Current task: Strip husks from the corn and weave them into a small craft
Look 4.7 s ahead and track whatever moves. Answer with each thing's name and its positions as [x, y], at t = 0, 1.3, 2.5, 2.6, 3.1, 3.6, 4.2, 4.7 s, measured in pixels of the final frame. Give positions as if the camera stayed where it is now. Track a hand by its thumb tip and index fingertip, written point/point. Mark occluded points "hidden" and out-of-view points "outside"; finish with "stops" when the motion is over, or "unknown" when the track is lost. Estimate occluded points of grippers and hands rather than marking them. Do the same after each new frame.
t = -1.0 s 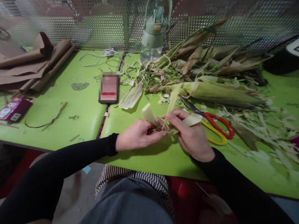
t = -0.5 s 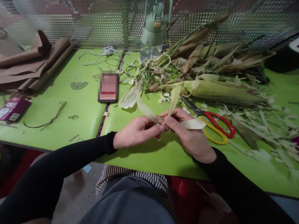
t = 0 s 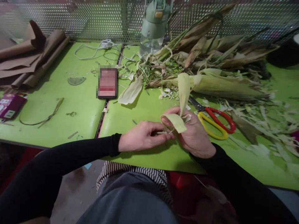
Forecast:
pale green knotted corn husk strips: [173, 126] [158, 110] [155, 107] [157, 108] [159, 114] [166, 120] [165, 118] [161, 111]
left hand: [173, 138]/[168, 143] [158, 107]/[168, 110] [165, 109]/[164, 105] [168, 113]/[160, 108] [175, 117]/[161, 117] [172, 128]/[168, 129] [164, 119]/[171, 120] [162, 114]/[161, 113]

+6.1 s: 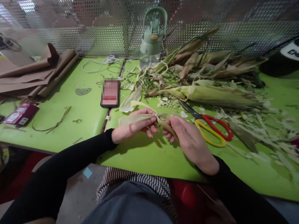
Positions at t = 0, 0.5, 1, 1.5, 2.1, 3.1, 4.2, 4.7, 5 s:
pale green knotted corn husk strips: [156, 118] [157, 121] [159, 121] [159, 128] [159, 128] [160, 123] [162, 120] [159, 133] [147, 108]
left hand: [161, 119]/[156, 118] [162, 120]/[153, 119] [162, 127]/[156, 118] [163, 131]/[163, 129] [163, 131]/[156, 124] [164, 128]/[159, 124] [159, 127]/[163, 118] [163, 126]/[164, 131] [150, 104]/[151, 102]
right hand: [168, 121]/[166, 130] [160, 124]/[161, 130] [160, 127]/[158, 131] [161, 138]/[164, 149] [163, 126]/[162, 128] [160, 121]/[162, 122] [164, 117]/[165, 115] [163, 122]/[166, 118] [157, 119]/[155, 114]

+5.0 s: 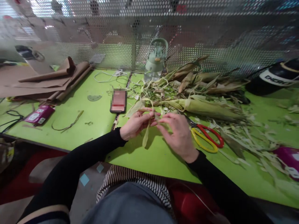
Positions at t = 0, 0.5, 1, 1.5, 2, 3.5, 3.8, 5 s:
pale green knotted corn husk strips: [151, 116] [150, 112] [156, 109] [169, 120] [160, 120] [155, 119] [154, 117] [158, 121]
left hand: [154, 112]/[154, 111] [154, 111]/[154, 109] [152, 111]/[158, 106] [157, 126]/[166, 121] [160, 121]/[156, 119] [159, 123]/[156, 119] [156, 120]/[154, 116] [159, 122]/[153, 124]
right hand: [159, 125]/[158, 121] [154, 127]/[147, 127] [169, 116]/[167, 115] [176, 109]/[174, 113] [160, 120]/[161, 121] [157, 123]/[158, 121] [158, 126]/[157, 128] [161, 122]/[159, 122]

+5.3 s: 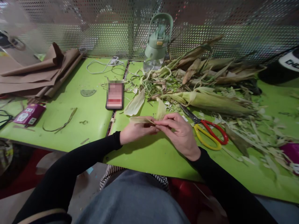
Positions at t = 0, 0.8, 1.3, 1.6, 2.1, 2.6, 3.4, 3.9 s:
pale green knotted corn husk strips: [155, 123] [159, 128] [160, 131] [160, 132] [157, 130] [157, 129] [155, 126] [157, 125]
left hand: [162, 129]/[157, 128] [159, 129]/[155, 135] [163, 129]/[162, 135] [165, 130]/[162, 136] [162, 129]/[158, 135] [160, 127]/[156, 134] [158, 120]/[157, 125] [162, 127]/[164, 129]
right hand: [158, 125]/[155, 123] [166, 121]/[160, 116] [166, 123]/[160, 115] [163, 127]/[159, 120] [163, 129]/[158, 128] [160, 130]/[158, 125] [160, 128]/[159, 129] [162, 126]/[161, 126]

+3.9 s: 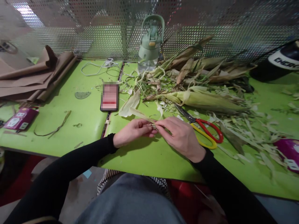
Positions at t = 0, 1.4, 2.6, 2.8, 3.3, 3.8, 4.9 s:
pale green knotted corn husk strips: [152, 125] [156, 124] [158, 125] [160, 125] [158, 123] [164, 127] [153, 126]
left hand: [157, 127]/[159, 129] [158, 133]/[159, 133] [158, 132]/[160, 130] [158, 129]/[160, 126] [152, 129]/[158, 118] [155, 134]/[156, 112] [159, 125]/[158, 129]
right hand: [157, 126]/[156, 126] [159, 127]/[158, 131] [156, 129]/[155, 129] [162, 123]/[163, 123] [155, 124]/[155, 124] [164, 117]/[162, 123] [160, 124]/[149, 119]

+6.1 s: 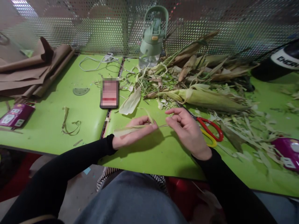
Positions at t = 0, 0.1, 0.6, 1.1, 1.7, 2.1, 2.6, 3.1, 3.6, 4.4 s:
pale green knotted corn husk strips: [152, 125] [151, 121] [153, 128] [162, 135] [157, 133] [155, 134] [159, 133] [156, 120] [151, 115] [155, 126]
left hand: [159, 125]/[154, 127] [156, 119]/[154, 124] [160, 136]/[158, 139] [169, 141]/[165, 146] [163, 129]/[160, 136] [158, 129]/[152, 139] [161, 127]/[155, 146] [159, 122]/[161, 116] [156, 118]/[157, 117] [160, 130]/[154, 132]
right hand: [167, 116]/[166, 112] [166, 119]/[167, 112] [155, 128]/[153, 128] [158, 124]/[158, 125] [162, 127]/[164, 132] [163, 126]/[165, 132] [173, 123]/[175, 128] [151, 132]/[155, 138] [159, 128]/[162, 132] [163, 128]/[165, 138]

